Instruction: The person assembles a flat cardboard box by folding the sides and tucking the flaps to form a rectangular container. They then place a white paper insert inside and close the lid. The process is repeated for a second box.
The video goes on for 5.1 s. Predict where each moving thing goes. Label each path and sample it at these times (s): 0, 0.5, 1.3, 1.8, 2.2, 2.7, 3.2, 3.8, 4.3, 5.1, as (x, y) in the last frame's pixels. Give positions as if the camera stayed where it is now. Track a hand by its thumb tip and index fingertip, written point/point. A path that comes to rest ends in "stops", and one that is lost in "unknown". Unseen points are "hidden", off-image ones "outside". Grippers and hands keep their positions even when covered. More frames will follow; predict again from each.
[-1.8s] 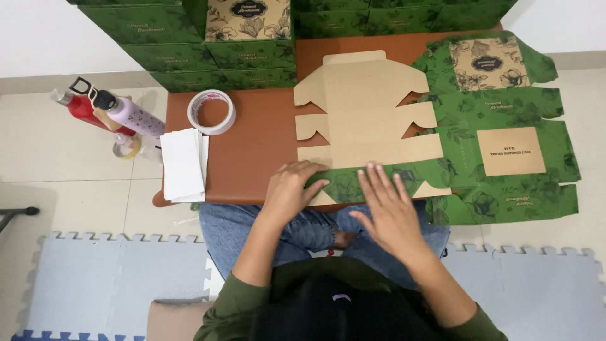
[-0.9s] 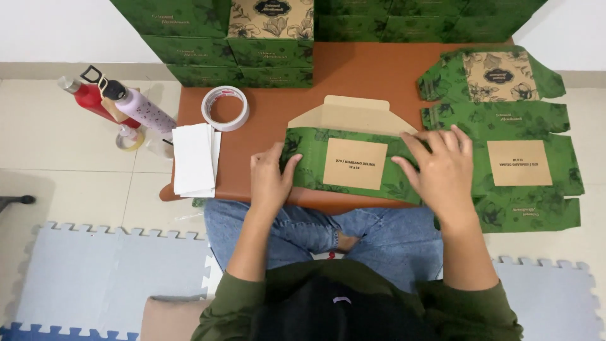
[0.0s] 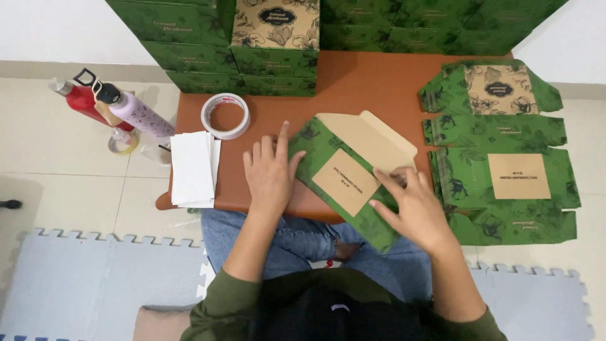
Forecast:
green floral cardboard box: (354, 176) (353, 182) (348, 183) (350, 182) (365, 188) (322, 206) (317, 208) (373, 150) (378, 157) (355, 180)
left hand: (303, 151)/(286, 124) (344, 191)/(347, 161) (354, 192)/(363, 164) (355, 198)/(372, 183) (327, 211)/(333, 208) (298, 236)/(315, 225) (306, 236)/(324, 225) (380, 227)/(390, 193) (375, 228)/(378, 188) (352, 254)/(354, 213)
right hand: (371, 206)/(375, 175) (363, 222)/(399, 183) (365, 218)/(386, 184) (399, 197)/(406, 200) (445, 170)/(452, 150) (340, 233)/(340, 190) (335, 222)/(332, 179) (390, 86)/(387, 76) (427, 154)/(427, 125) (407, 251)/(406, 215)

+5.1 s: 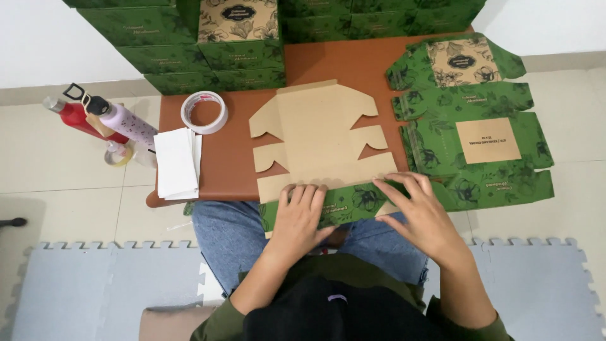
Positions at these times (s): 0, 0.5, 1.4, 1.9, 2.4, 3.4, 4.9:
green floral cardboard box: (324, 156) (324, 156) (330, 156) (331, 156) (329, 153) (328, 151) (330, 134)
left hand: (330, 230)/(326, 187) (316, 211)/(321, 201) (317, 229)/(323, 232) (302, 236)/(270, 228) (303, 219)/(312, 213) (297, 222)/(305, 219) (320, 192)/(316, 181)
right hand: (379, 218)/(374, 183) (379, 211)/(370, 204) (368, 231)/(359, 236) (372, 228)/(362, 234) (374, 220)/(364, 225) (369, 224)/(368, 220) (356, 195)/(356, 179)

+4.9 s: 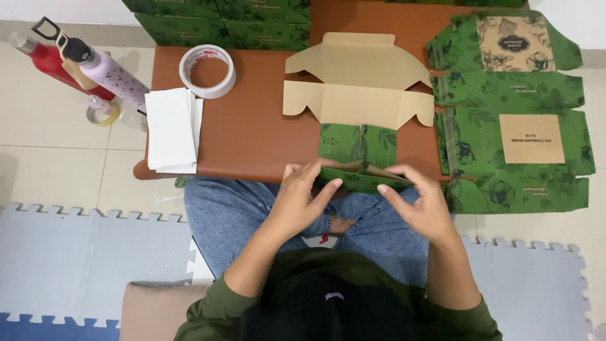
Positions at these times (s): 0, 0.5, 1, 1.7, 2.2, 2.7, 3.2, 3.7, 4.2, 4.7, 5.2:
green floral cardboard box: (359, 116) (360, 120) (358, 123) (347, 137) (343, 134) (344, 134) (343, 135) (344, 134) (344, 135) (340, 146) (342, 144)
left hand: (342, 184)/(337, 169) (334, 192)/(335, 180) (334, 189)/(333, 167) (326, 189)/(332, 163) (326, 177)/(328, 152) (326, 178)/(303, 144) (327, 178)/(321, 134) (326, 127)/(302, 104) (324, 123)/(306, 82) (334, 93)/(334, 66) (335, 92)/(337, 64)
right hand: (380, 190)/(382, 172) (380, 197)/(386, 168) (369, 192)/(374, 167) (337, 244)/(350, 177) (351, 189)/(371, 152) (374, 153)/(364, 132) (377, 147)/(366, 135) (367, 136)/(385, 114) (383, 106)/(378, 83) (380, 105)/(374, 83) (367, 104)/(378, 78)

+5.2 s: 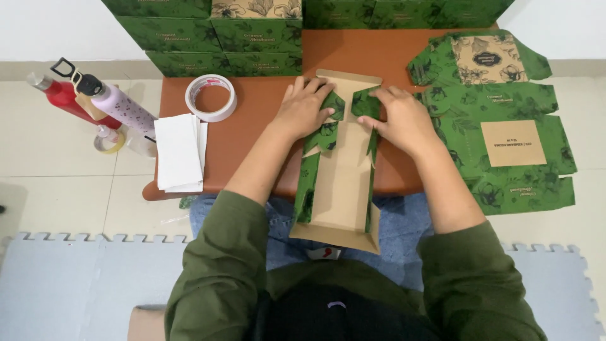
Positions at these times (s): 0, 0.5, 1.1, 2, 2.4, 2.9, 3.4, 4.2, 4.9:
green floral cardboard box: (342, 159) (351, 172) (328, 147) (329, 148) (337, 155) (368, 172) (336, 123) (319, 119) (324, 114)
left hand: (332, 111)/(332, 87) (286, 148)/(267, 133) (267, 167)/(258, 154) (365, 179)/(365, 177) (370, 194)/(372, 198) (362, 211)/(358, 228) (306, 174)/(311, 155) (282, 179)/(275, 183) (299, 174)/(295, 163)
right hand: (362, 121)/(371, 98) (348, 114)/(349, 103) (418, 196)/(422, 160) (418, 179)/(420, 180) (433, 180)/(415, 172) (450, 236)/(443, 230) (328, 221)/(319, 194) (324, 161)/(323, 160) (332, 159)/(319, 158)

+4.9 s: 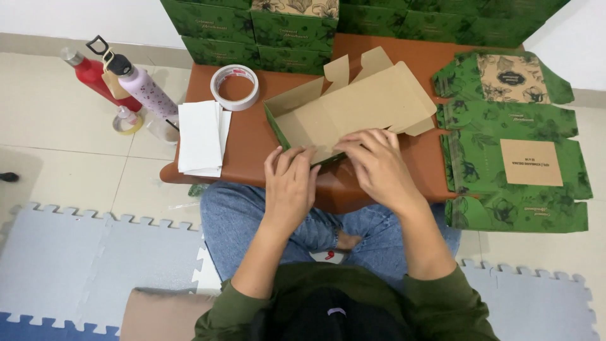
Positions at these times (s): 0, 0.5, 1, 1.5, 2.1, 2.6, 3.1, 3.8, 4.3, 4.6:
green floral cardboard box: (348, 109) (349, 110) (345, 108) (348, 107) (367, 131) (355, 129) (347, 130) (346, 128) (364, 117) (362, 124)
left hand: (317, 165)/(314, 154) (317, 163)/(317, 161) (317, 165)/(318, 161) (332, 174)/(332, 166) (332, 183)/(334, 162) (339, 192)/(356, 186) (346, 174)/(347, 175) (352, 177)/(368, 168) (354, 188)/(357, 159) (368, 206)/(362, 199)
right hand: (351, 155)/(339, 152) (400, 148)/(384, 150) (365, 144)/(353, 147) (347, 160)/(333, 157) (366, 203)/(366, 176) (402, 194)/(386, 186) (390, 185)/(381, 181) (388, 177)/(379, 172) (392, 191)/(400, 160) (408, 184)/(405, 173)

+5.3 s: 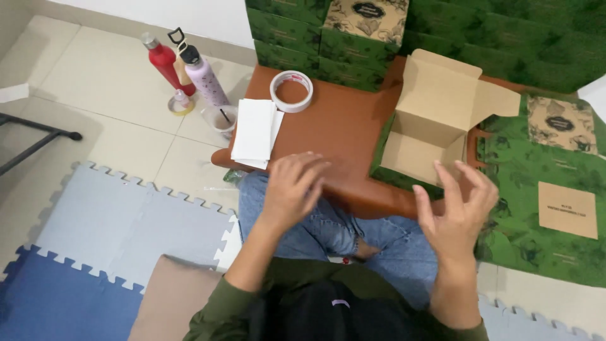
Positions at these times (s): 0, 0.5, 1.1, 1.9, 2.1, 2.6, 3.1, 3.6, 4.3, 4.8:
green floral cardboard box: (431, 128) (431, 128) (431, 128) (431, 128) (431, 128) (431, 128) (451, 127) (433, 152) (437, 150) (435, 146)
white paper insert: (254, 131) (256, 129) (296, 140) (419, 149) (417, 150) (425, 151) (422, 150) (422, 150) hidden hidden
left hand: (321, 178)/(327, 163) (254, 162)/(256, 147) (272, 159)/(279, 151) (397, 133)/(403, 140) (398, 134)/(401, 138) (402, 136)/(404, 138) (416, 98)/(417, 48) (384, 132)/(382, 114) (388, 151)/(397, 116) (384, 157)/(400, 140)
right hand: (418, 184)/(436, 164) (271, 156)/(263, 153) (288, 155)/(280, 149) (443, 148)/(438, 153) (435, 154)/(432, 160) (438, 129)/(437, 128) (526, 137)/(558, 100) (493, 165)/(498, 134) (476, 184)/(485, 146) (464, 184)/(471, 174)

